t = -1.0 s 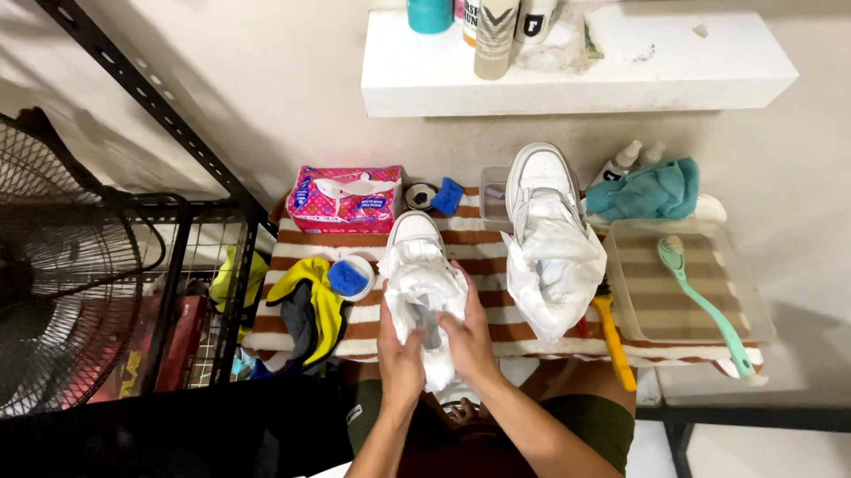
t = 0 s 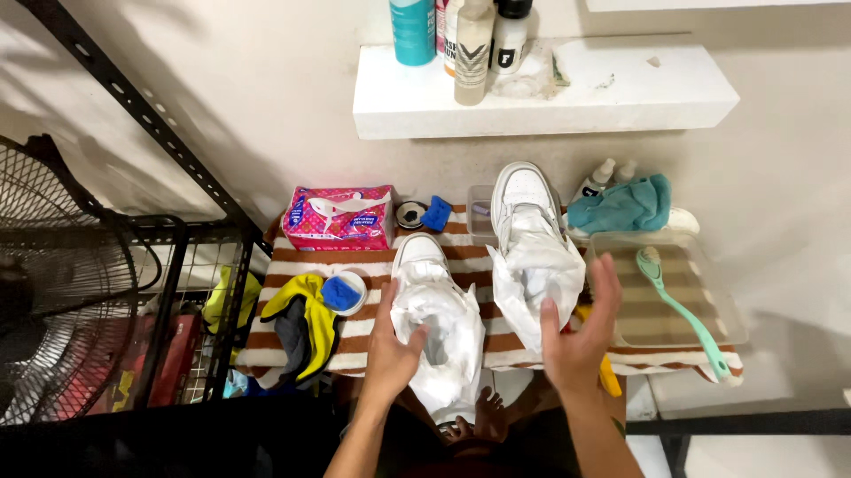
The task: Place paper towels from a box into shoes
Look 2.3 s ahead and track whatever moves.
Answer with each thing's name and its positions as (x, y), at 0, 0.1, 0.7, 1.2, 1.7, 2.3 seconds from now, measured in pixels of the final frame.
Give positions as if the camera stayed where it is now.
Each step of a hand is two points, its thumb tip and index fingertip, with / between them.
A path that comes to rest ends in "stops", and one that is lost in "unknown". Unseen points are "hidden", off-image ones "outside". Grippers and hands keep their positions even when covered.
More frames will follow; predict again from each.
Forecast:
white sneaker stuffed with paper towels: (533, 254) (533, 255) (548, 300) (522, 326) stops
left hand: (426, 324)/(397, 279) (419, 330)/(400, 282) (407, 338)/(394, 284) (418, 338)/(410, 282) (418, 343)/(412, 283) (446, 354)/(391, 285)
right hand: (557, 299)/(598, 269) (550, 286)/(593, 240) (584, 320)/(590, 282) (554, 344)/(552, 309) (556, 343)/(559, 302) (535, 341)/(573, 287)

